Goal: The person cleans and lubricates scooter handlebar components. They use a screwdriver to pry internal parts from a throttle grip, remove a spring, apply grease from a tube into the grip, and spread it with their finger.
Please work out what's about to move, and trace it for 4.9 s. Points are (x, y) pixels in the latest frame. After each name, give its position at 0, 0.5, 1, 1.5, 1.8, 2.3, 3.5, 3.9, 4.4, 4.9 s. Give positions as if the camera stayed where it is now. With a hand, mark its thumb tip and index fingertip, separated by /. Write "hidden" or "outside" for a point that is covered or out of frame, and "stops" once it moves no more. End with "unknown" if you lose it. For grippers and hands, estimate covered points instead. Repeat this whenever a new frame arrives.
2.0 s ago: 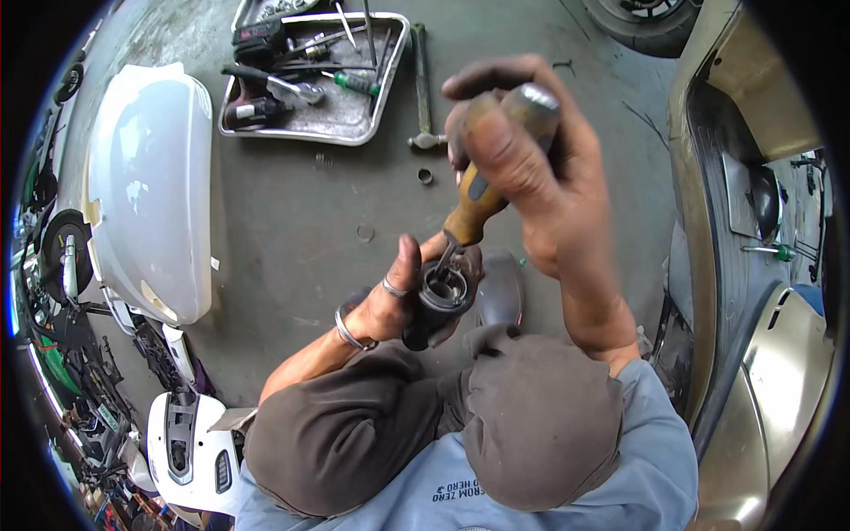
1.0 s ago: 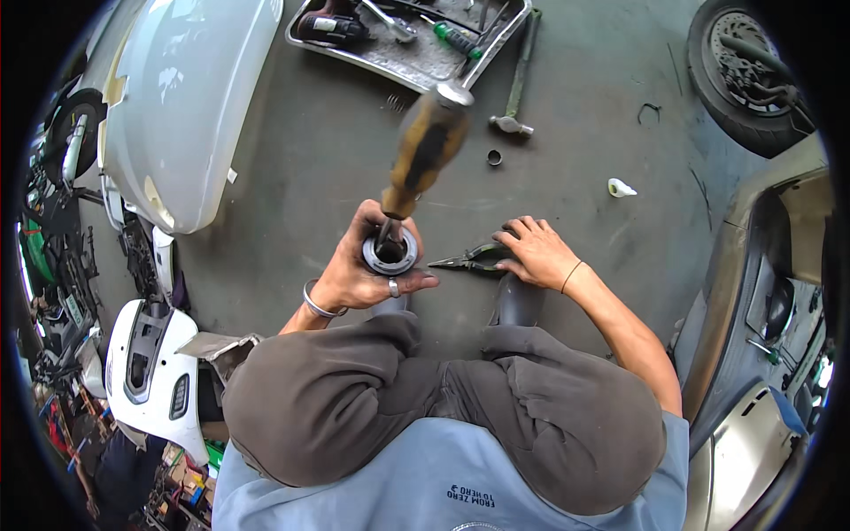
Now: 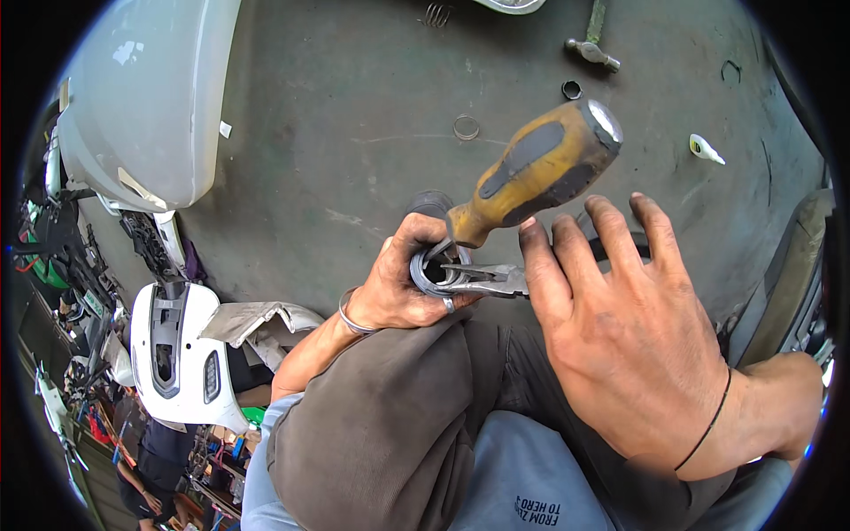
black throttle grip tube: (440, 269) (433, 271) (435, 274) (436, 281) (434, 275) (435, 279) (458, 295) (462, 291) (412, 249) (438, 185)
yellow-handled screwdriver: (525, 179) (518, 191) (529, 195) (536, 213) (513, 175) (524, 204) (568, 230) (569, 231) (467, 55) (467, 55)
needle-nose pliers: (505, 280) (487, 260) (475, 267) (483, 278) (485, 269) (480, 278) (507, 297) (528, 299) (612, 206) (589, 157)
white plastic bushing: hidden hidden hidden hidden hidden hidden hidden hidden (552, 189) (519, 154)
left hand: (477, 302)/(449, 242) (469, 295)/(444, 236) (463, 299)/(447, 237) (464, 308)/(451, 249) (472, 314)/(450, 243) (468, 317)/(449, 253) (462, 304)/(483, 255) (463, 302)/(492, 253) (454, 270)/(425, 221) (482, 198)/(448, 167)
right hand: (573, 311)/(551, 229) (532, 283)/(526, 220) (529, 308)/(527, 253) (538, 322)/(537, 279) (547, 308)/(542, 254) (527, 324)/(532, 271) (557, 321)/(562, 296) (598, 335)/(587, 301) (646, 247)/(641, 222) (598, 180)/(602, 161)

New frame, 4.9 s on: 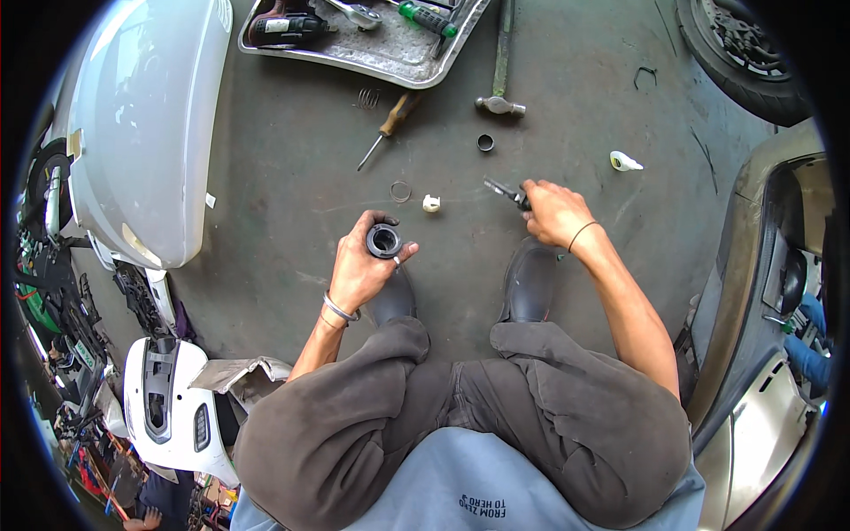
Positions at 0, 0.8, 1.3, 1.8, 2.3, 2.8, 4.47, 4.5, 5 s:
black throttle grip tube: (384, 242) (381, 300) (396, 318) (388, 281) (371, 278) (481, 233) (437, 265) (432, 268) (447, 236)
needle-nose pliers: (515, 198) (533, 185) stops
black ring sleeve: (485, 142) (500, 178) (511, 199) (525, 227) (542, 265) (571, 282) (618, 245) (619, 244) (565, 281)
left hand: (420, 248)/(391, 225) (425, 331)/(403, 310) (399, 332)/(399, 313) (384, 291)/(401, 260) (446, 300)/(414, 269) (551, 273)/(519, 234) (494, 239)/(462, 227) (497, 240)/(460, 230) (525, 243)/(477, 216)
right hand: (530, 217)/(534, 199) (502, 172)/(477, 162) (445, 313)/(401, 312) (426, 319)/(405, 288) (556, 254)/(550, 249) (584, 268)/(599, 271) (639, 231)/(637, 230) (642, 238)/(640, 237) (584, 281)/(569, 270)

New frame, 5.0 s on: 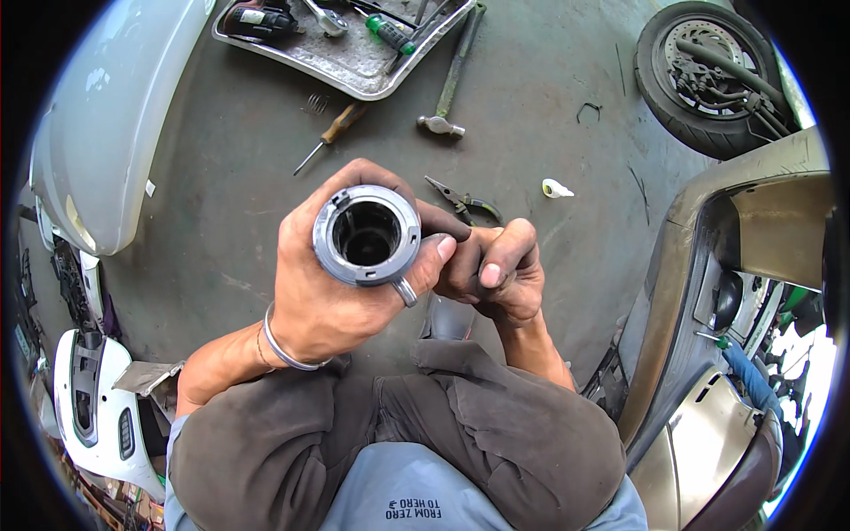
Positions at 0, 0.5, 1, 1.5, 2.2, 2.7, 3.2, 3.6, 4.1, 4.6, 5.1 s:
black throttle grip tube: (367, 235) (372, 246) (386, 258) (343, 196) (335, 290) (331, 307) (346, 249) (330, 243) (341, 243) (329, 249) (337, 271)
black ring sleeve: (483, 285) (542, 287) (611, 289) (682, 290) (470, 275) (460, 275) (492, 218) (449, 196) (418, 206) (388, 250) (372, 266)
left hand: (444, 247)/(398, 216) (442, 274)/(398, 237) (435, 272)/(408, 229) (381, 227)/(359, 203) (424, 330)/(366, 271) (426, 322)/(365, 287) (414, 274)/(371, 227) (390, 276)/(354, 244) (399, 269)/(378, 233) (366, 246)/(363, 223) (353, 233)/(370, 217)
right hand: (503, 285)/(487, 275) (456, 298)/(458, 280) (446, 291)/(446, 275) (529, 303)/(553, 299) (439, 279)/(413, 286) (434, 289)/(414, 289) (468, 200)/(468, 159) (453, 213)/(448, 169) (418, 228)/(430, 172) (407, 272)/(395, 231) (397, 285)/(394, 249)

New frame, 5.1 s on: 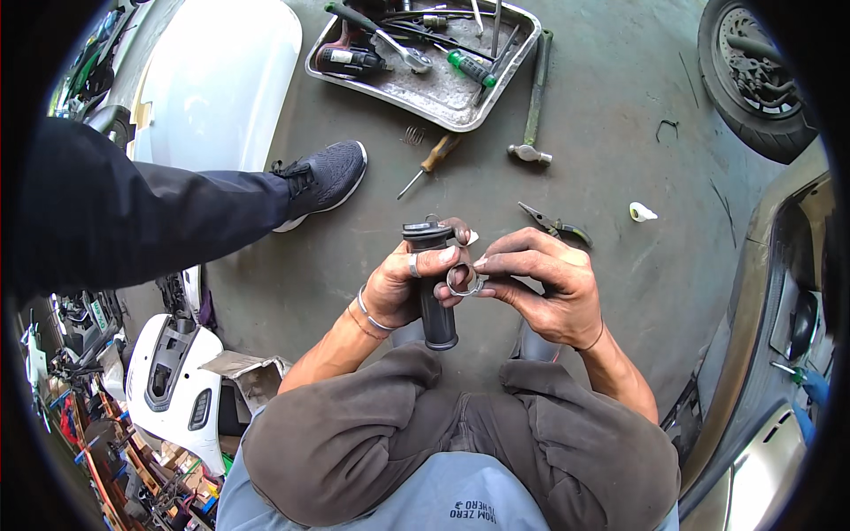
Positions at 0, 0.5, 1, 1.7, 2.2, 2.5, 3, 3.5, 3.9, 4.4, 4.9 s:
black throttle grip tube: (433, 281) (429, 278) (437, 295) (412, 337) (404, 308) (412, 307) (423, 319) (422, 319) (421, 320) (416, 309) (410, 321)
black ring sleeve: (464, 279) (509, 288) (541, 259) (500, 275) (489, 255) (489, 249) (490, 248) (489, 247) (489, 244) (449, 278) (453, 278)
left hand: (448, 249)/(464, 237) (477, 287)/(455, 264) (480, 304)/(455, 276) (439, 369)/(423, 337) (432, 328)/(419, 321) (438, 327)/(426, 316) (447, 347)/(430, 311) (425, 330)/(428, 297) (422, 333)/(427, 297) (415, 334)/(436, 304) (389, 332)/(442, 320)
right hand: (485, 298)/(482, 264) (519, 307)/(520, 288) (550, 273)/(556, 257) (511, 280)/(509, 267) (497, 257)/(498, 248) (497, 249)/(497, 242) (499, 250)/(499, 243) (496, 249)/(498, 242) (498, 247)/(498, 239) (467, 275)/(458, 264) (469, 277)/(459, 263)

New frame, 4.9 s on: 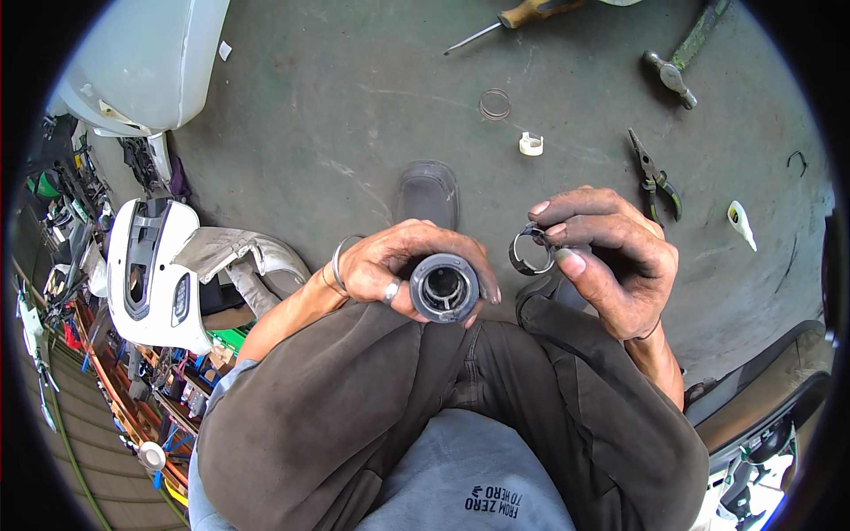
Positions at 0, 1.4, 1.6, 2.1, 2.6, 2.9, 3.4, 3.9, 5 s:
black throttle grip tube: (444, 288) (470, 263) (467, 269) (453, 268) (470, 258) (470, 257) (471, 262) (467, 237) (469, 233)
black ring sleeve: (533, 251) (523, 244) (516, 254) (520, 257) (475, 258) (473, 256) (471, 260) (469, 237) hidden
left hand: (412, 315)/(490, 286) (453, 297)/(495, 254) (444, 308)/(490, 267) (429, 309)/(494, 267) (456, 294)/(499, 249) (458, 290)/(498, 249) (450, 303)/(502, 241) (459, 245)/(488, 217) (407, 151)/(508, 208)
right hand: (556, 257)/(551, 232) (550, 247)/(541, 227) (542, 253)/(532, 231) (544, 259)/(537, 236) (509, 267)/(495, 242) (509, 268)/(494, 244) (517, 282)/(494, 251) (510, 247)/(512, 218) (491, 290)/(494, 248)

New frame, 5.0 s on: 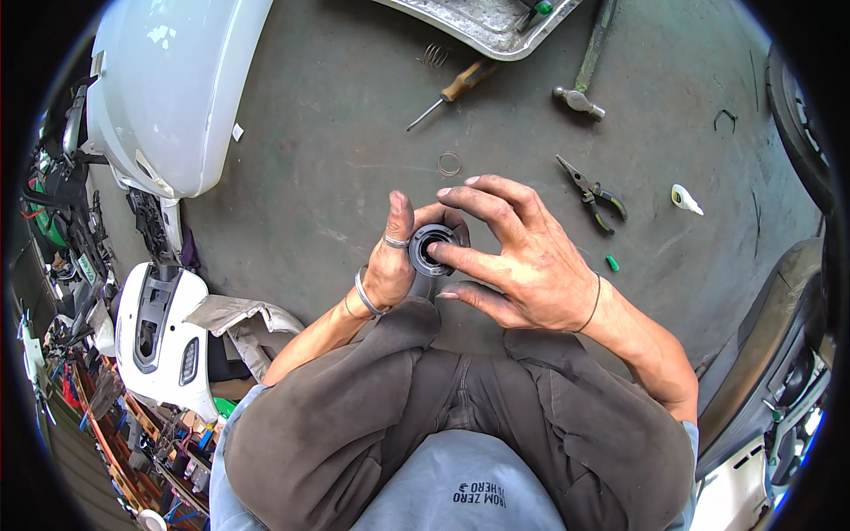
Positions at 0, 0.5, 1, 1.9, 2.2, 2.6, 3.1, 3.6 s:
black throttle grip tube: (434, 251) (438, 262) (438, 269) (418, 306) (427, 305) (410, 291) (439, 303) (436, 302)
left hand: (382, 191)/(465, 234) (391, 188)/(468, 226) (395, 192)/(463, 240) (390, 190)/(455, 286) (417, 192)/(473, 257) (408, 190)/(439, 307) (411, 190)/(486, 255) (398, 193)/(486, 243)
right hand: (459, 293)/(451, 253) (455, 299)/(441, 264) (453, 302)/(433, 272) (453, 343)/(438, 315) (454, 340)/(440, 313) (480, 285)/(466, 262) (456, 300)/(437, 272) (443, 304)/(432, 273)

